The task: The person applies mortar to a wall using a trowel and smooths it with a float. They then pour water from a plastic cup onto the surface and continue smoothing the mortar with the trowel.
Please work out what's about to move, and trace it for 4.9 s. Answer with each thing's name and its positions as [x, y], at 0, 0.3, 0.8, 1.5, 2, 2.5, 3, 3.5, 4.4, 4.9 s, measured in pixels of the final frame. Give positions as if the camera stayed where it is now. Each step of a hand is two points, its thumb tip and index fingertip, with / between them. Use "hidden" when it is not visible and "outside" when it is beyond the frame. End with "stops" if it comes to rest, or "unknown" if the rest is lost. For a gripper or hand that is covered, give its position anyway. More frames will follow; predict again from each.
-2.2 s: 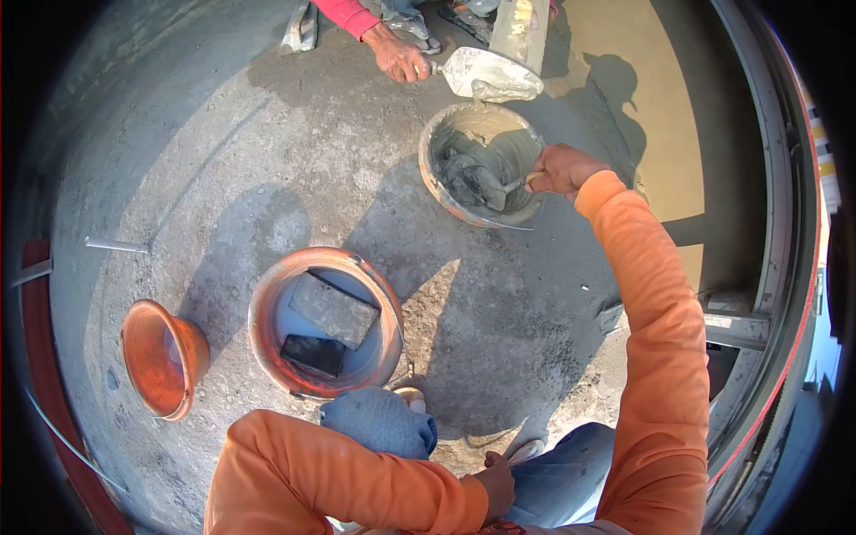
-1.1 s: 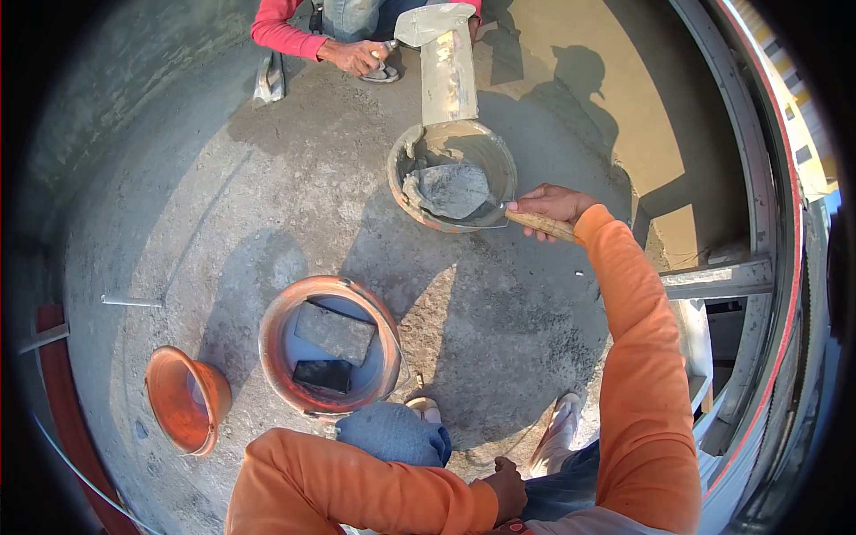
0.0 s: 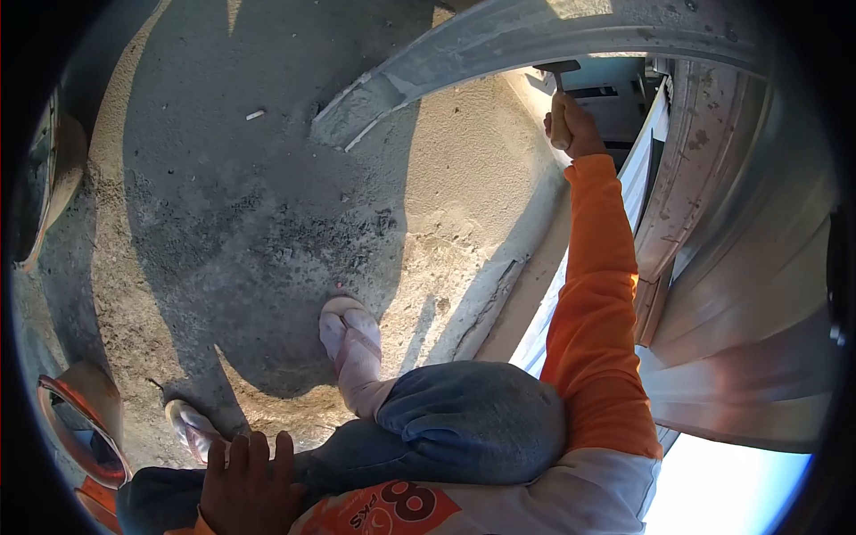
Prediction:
wooden-handled steel trowel: [558, 80] [549, 77] [544, 84] [561, 84] [541, 78] [535, 101] [562, 89] [567, 87] [527, 95] [482, 103]
right hand: [558, 94]/[551, 105] [551, 75]/[544, 89] [548, 60]/[537, 65] [562, 105]/[574, 103] [549, 98]/[555, 93] [545, 133]/[554, 122] [569, 106]/[565, 120] [562, 79]/[564, 92] [518, 112]/[525, 115] [474, 122]/[499, 118]

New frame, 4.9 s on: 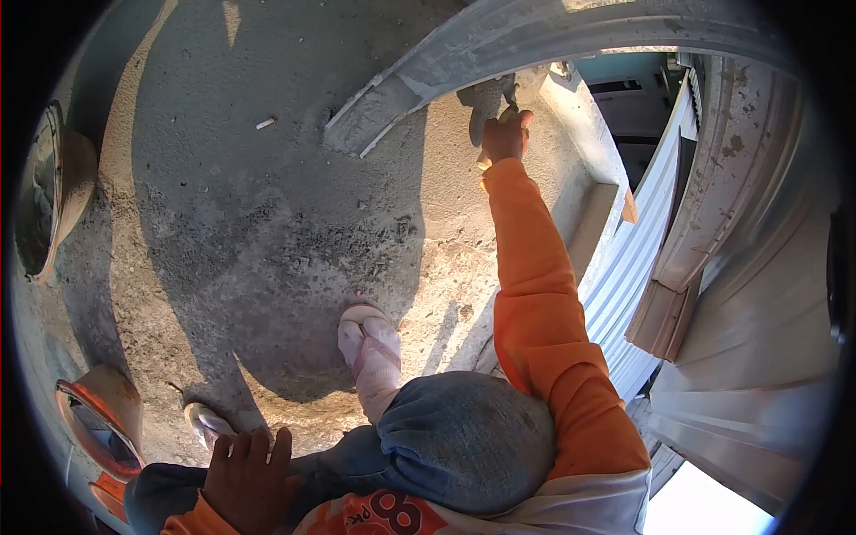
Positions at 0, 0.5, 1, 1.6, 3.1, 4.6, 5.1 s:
wooden-handled steel trowel: [503, 102] [577, 113] [573, 90] [572, 101] [557, 101] [546, 114] [545, 90]
right hand: [495, 123]/[521, 118] [587, 136]/[576, 140] [585, 91]/[577, 104] [594, 136]/[602, 123] [547, 125]/[548, 133] [526, 144]/[541, 143] [538, 126]/[549, 115]

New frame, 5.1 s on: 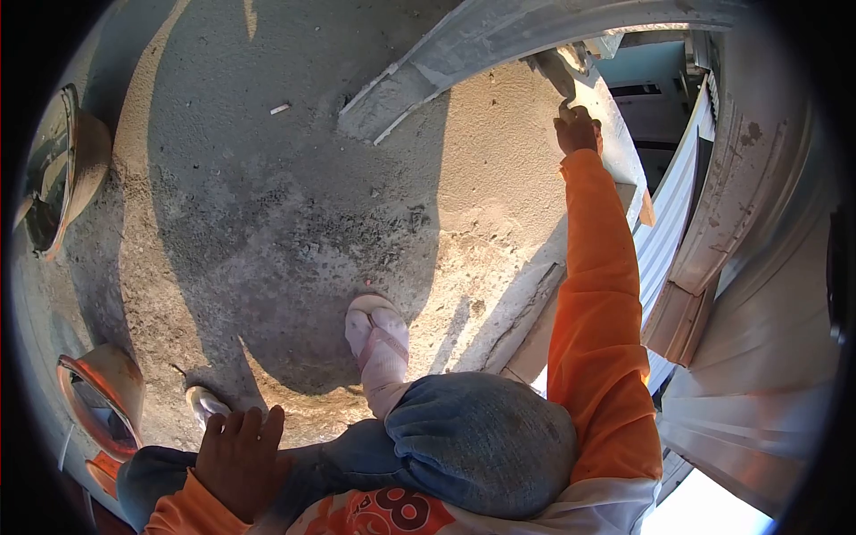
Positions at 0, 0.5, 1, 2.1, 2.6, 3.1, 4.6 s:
wooden-handled steel trowel: [563, 84] [589, 84] [624, 100] hidden hidden [180, 190] [587, 92]
left hand: [287, 465]/[274, 416] [286, 463]/[272, 414] [287, 463]/[275, 414] outside/[237, 518] [249, 530]/[237, 508] outside/[249, 515] [310, 480]/[286, 431]
right hand: [556, 120]/[567, 110] [587, 115]/[597, 112] [627, 115]/[620, 124] unknown

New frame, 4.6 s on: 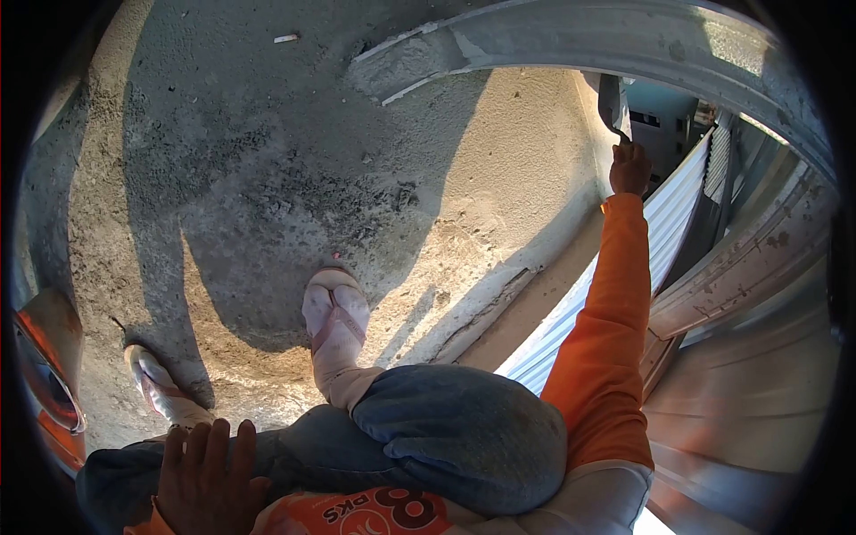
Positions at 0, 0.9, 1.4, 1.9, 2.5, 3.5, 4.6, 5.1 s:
wooden-handled steel trowel: [613, 115] [626, 107] [616, 105] [631, 113] [608, 124] [610, 108] [604, 133] [598, 108]
left hand: [266, 489]/[241, 434] [262, 488]/[240, 430] [263, 491]/[244, 433] [255, 484]/[239, 426] [252, 481]/[239, 423] [250, 475]/[234, 415] [247, 482]/[233, 424] [249, 478]/[234, 424]
right hand: [616, 146]/[631, 146] [639, 127]/[645, 127] [621, 133]/[625, 136] [642, 141]/[638, 151] [627, 151]/[627, 154] [587, 132]/[604, 132] [594, 160]/[601, 163] [597, 127]/[598, 132]

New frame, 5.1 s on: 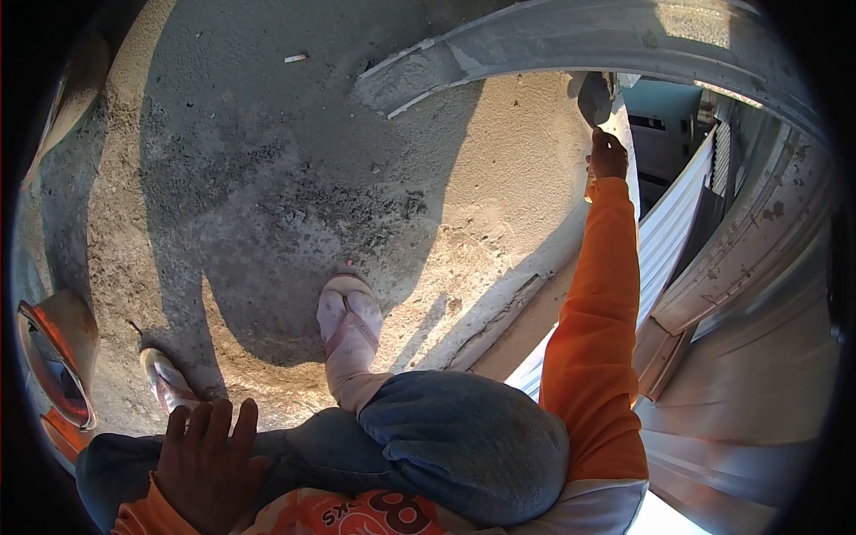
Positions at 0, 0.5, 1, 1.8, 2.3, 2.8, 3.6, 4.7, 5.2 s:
wooden-handled steel trowel: [595, 111] [620, 146] [622, 116] [623, 129] [621, 115] [619, 106] [571, 131] [610, 114] [614, 112]
left hand: [258, 469]/[245, 412] [257, 471]/[244, 412] [255, 466]/[244, 409] [255, 464]/[243, 404] [253, 456]/[243, 396] stops
right hand: [596, 130]/[597, 134] [627, 159]/[620, 170] [639, 119]/[629, 132] [621, 132]/[617, 142] [624, 124]/[621, 135] [625, 112]/[621, 121] [583, 165]/[576, 160] [619, 118]/[604, 125] [628, 121]/[610, 126]

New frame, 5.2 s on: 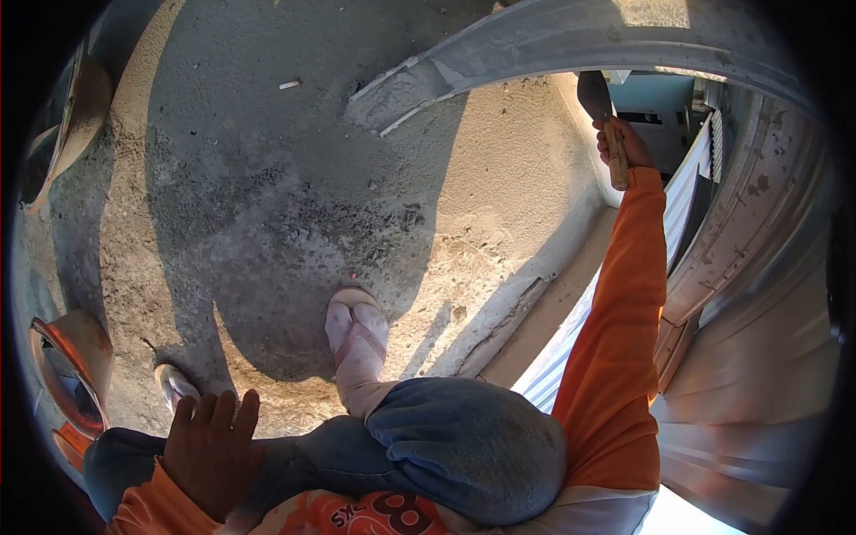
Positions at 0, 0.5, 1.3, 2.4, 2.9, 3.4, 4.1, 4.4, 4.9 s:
wooden-handled steel trowel: [599, 110] [582, 112] [594, 110] [579, 107] [534, 208] [564, 90] [580, 44] [611, 55] [566, 52]
left hand: [261, 455]/[249, 403] [260, 455]/[249, 401] [262, 456]/[248, 402] [222, 501]/[200, 450] [225, 507]/[206, 461] [231, 506]/[204, 452] [184, 453]/[171, 389] [168, 439]/[156, 379] [167, 428]/[155, 369]
right hand: [613, 117]/[597, 124] [586, 119]/[574, 126] [585, 133]/[589, 137] [578, 121]/[566, 130] [523, 238]/[510, 233] [545, 122]/[561, 112] [603, 98]/[608, 94] [616, 119]/[621, 118] [582, 108]/[595, 107]

